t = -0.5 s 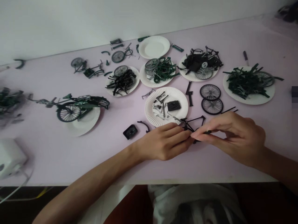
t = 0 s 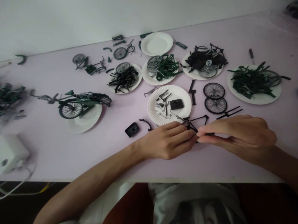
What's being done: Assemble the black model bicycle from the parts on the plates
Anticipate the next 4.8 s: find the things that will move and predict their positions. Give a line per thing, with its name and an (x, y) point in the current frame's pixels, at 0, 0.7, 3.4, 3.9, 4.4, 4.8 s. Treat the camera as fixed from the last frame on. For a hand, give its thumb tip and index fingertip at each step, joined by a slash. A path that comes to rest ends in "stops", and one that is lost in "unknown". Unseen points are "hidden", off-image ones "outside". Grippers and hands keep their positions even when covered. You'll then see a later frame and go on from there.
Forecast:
black model bicycle frame: (196, 126) (195, 127) (193, 137) (190, 132) (191, 126) (190, 126)
right hand: (202, 134)/(199, 133) (207, 134)/(193, 130) (200, 145)/(209, 145) (199, 137)/(205, 134) (200, 129)/(205, 132) (199, 129)/(206, 131)

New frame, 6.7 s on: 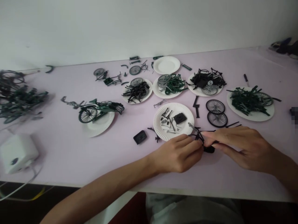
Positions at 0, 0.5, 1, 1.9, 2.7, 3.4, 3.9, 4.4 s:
black model bicycle frame: (202, 139) (202, 138) (203, 140) (201, 140) (204, 142) (205, 139) (196, 143) (196, 142)
small black-handled screwdriver: (215, 142) (213, 142) (212, 146) (212, 153) (244, 129) (234, 137) (228, 141) (225, 134)
left hand: (201, 152)/(200, 152) (200, 151)/(199, 151) (199, 150)/(198, 152) (196, 149)/(197, 150) (187, 153)/(191, 164) (185, 141)/(189, 135) (187, 133)/(179, 124) (187, 133)/(181, 128)
right hand: (215, 145)/(203, 134) (214, 145)/(202, 136) (211, 148)/(208, 149) (207, 155)/(208, 155) (237, 129)/(232, 130) (254, 120)/(242, 121) (212, 144)/(216, 147) (210, 137)/(206, 133)

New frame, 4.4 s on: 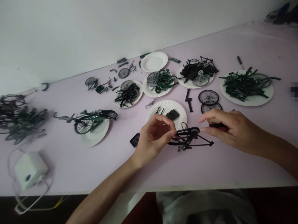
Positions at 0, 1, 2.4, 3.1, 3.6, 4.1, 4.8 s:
black model bicycle frame: (187, 139) (190, 145) (185, 144) (185, 143) (185, 142) (184, 140) (186, 139)
small black-handled screwdriver: (217, 126) (216, 131) (216, 134) (217, 135) (215, 133) stops
left hand: (177, 131)/(171, 126) (178, 133)/(174, 130) (174, 128)/(169, 127) (176, 130)/(170, 129) (179, 131)/(171, 131) (178, 128)/(170, 129) (180, 141)/(184, 135)
right hand: (201, 132)/(198, 127) (199, 136)/(201, 142) (201, 137)/(204, 140) (200, 139)/(205, 144) (198, 139)/(202, 141) (196, 138)/(202, 138) (198, 134)/(204, 137)

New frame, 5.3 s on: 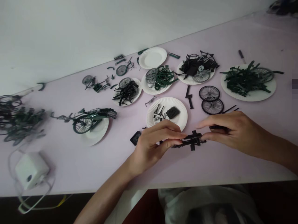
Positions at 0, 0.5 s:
black model bicycle frame: (191, 141) (198, 154)
small black-handled screwdriver: (218, 128) (219, 138)
left hand: (183, 142)/(189, 138) (188, 150)/(188, 143)
right hand: (200, 138)/(198, 134) (202, 148)/(195, 146)

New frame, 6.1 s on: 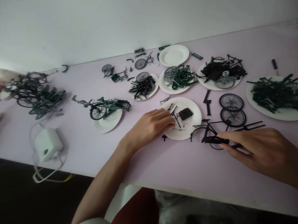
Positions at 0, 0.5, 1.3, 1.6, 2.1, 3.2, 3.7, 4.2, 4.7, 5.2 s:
black model bicycle frame: (210, 134) (211, 134) (211, 134) (212, 134) (214, 133) (212, 135) (214, 134) (215, 135) (215, 135) (217, 137)
small black-handled screwdriver: (237, 146) (236, 147) (237, 147) (236, 154) (240, 155) (234, 143) (228, 151) (224, 153) (224, 158) (224, 157)
thin silver bicycle strut: hidden hidden hidden hidden (211, 147) (207, 129) (206, 133) (206, 134) (206, 136) (208, 135)
left hand: (174, 123)/(174, 125) (173, 123)/(175, 123) (172, 128)/(178, 128) (201, 148)/(205, 148) (210, 152)/(214, 151) (194, 128)/(196, 127) (196, 131)/(198, 131) (197, 132)/(200, 132) stops
right hand: (225, 145)/(217, 139) (224, 145)/(218, 140) (226, 143)/(222, 140) (219, 150)/(219, 147) (218, 149)/(217, 151) (227, 134)/(221, 140) (226, 139)/(218, 142) (224, 141)/(220, 145) (224, 144)/(220, 145) (224, 144)/(222, 146)

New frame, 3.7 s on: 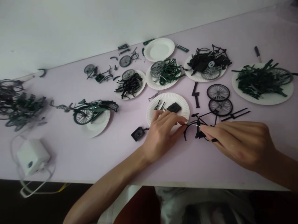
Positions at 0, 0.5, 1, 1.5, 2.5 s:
black model bicycle frame: (201, 125) (202, 126) (202, 126) (204, 127) (207, 129)
small black-handled screwdriver: (215, 140) (211, 142) (211, 147) (212, 146) hidden
thin silver bicycle strut: (194, 124) (193, 126) (194, 128) (196, 127) (196, 130)
right hand: (213, 128)/(205, 132) (211, 131)/(207, 135) (211, 133)/(207, 135) (211, 133)/(209, 136) (211, 140)/(206, 138)

